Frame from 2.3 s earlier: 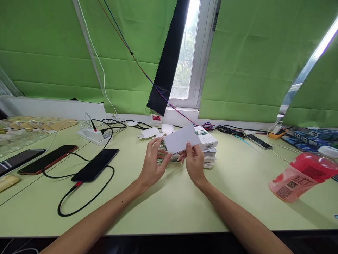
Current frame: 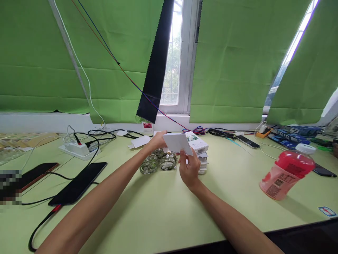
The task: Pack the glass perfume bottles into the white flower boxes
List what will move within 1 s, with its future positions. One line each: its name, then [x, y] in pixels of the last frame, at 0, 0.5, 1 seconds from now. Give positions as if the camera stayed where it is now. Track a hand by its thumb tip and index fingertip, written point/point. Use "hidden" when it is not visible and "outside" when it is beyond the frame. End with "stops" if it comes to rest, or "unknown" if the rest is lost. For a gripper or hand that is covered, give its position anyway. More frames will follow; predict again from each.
white flower-print box: hidden [172, 129] [155, 130]
left hand: [170, 144]/[168, 139] [168, 131]/[167, 133] [148, 135]/[152, 134]

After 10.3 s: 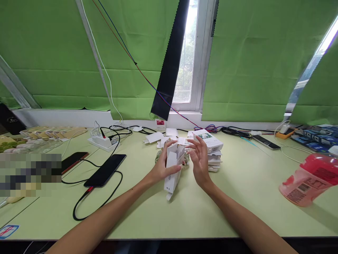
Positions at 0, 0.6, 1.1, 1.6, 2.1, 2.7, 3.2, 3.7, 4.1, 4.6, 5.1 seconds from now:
white flower-print box: [173, 168] [177, 165] [176, 163] [179, 161] [183, 159] [188, 161] [185, 159] [183, 151] [185, 151] stops
left hand: [182, 167]/[177, 142] [187, 172]/[177, 144] [187, 169]/[174, 144] [189, 173]/[174, 142] [186, 174]/[178, 144] [189, 185]/[186, 153] [189, 177]/[183, 153] [182, 163]/[178, 152] [181, 162]/[175, 156] [180, 164]/[176, 160] [186, 169]/[181, 163]
right hand: [190, 150]/[195, 136] [184, 157]/[182, 146] [180, 162]/[179, 145] [171, 168]/[180, 143] [176, 160]/[185, 140] [196, 143]/[191, 140] [193, 143]/[182, 145] [187, 147]/[180, 149] [189, 146]/[183, 145] [192, 144]/[183, 144] [192, 145]/[184, 145]

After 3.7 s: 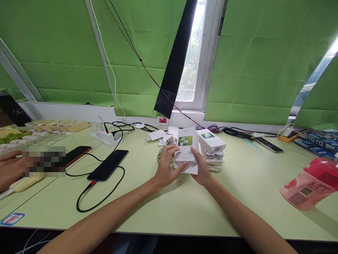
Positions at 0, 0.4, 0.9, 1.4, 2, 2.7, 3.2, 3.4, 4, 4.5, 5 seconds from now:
left hand: [185, 161]/[181, 150] [184, 160]/[178, 154] [182, 162]/[179, 158] [189, 167]/[184, 160] [184, 162]/[182, 160] [184, 162]/[182, 161] [184, 162]/[183, 162] [185, 163]/[183, 163] [184, 162]/[181, 164] [186, 164]/[181, 159] [188, 166]/[182, 158]

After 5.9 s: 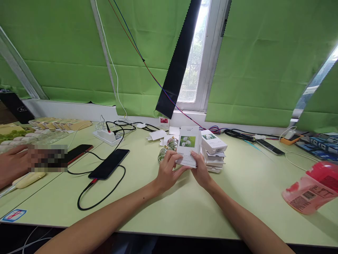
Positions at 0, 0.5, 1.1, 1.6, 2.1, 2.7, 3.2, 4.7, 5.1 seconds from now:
white flower-print box: [188, 147] [187, 147] [187, 146] [188, 146] [187, 147] [180, 151] [179, 153] [177, 147] [176, 147]
left hand: [188, 165]/[183, 159] [187, 164]/[183, 159] [186, 162]/[184, 159] [185, 162]/[183, 162] [187, 165]/[180, 162] [173, 158]/[175, 153] [180, 164]/[176, 151] [178, 155]/[173, 147] [174, 150]/[172, 145]
right hand: [191, 150]/[184, 145] [190, 151]/[183, 148] [190, 151]/[183, 146] [191, 149]/[185, 148] [188, 152]/[183, 148] [174, 169]/[178, 146] unknown

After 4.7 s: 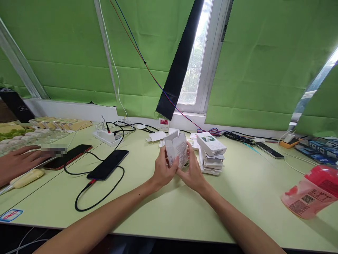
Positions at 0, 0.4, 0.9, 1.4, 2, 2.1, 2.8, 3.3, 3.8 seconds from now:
white flower-print box: [176, 149] [175, 148] [176, 149] [175, 150] [154, 129] [154, 139] [152, 157] stops
left hand: [178, 157]/[173, 149] [173, 151]/[171, 146] [174, 154]/[175, 143] unknown
right hand: [174, 165]/[187, 140] [175, 162]/[186, 141] [176, 161]/[184, 141] [182, 160]/[182, 142] [186, 157]/[179, 146] [186, 156]/[178, 146] [185, 156]/[176, 150] [175, 165]/[170, 179] [170, 170]/[169, 184]

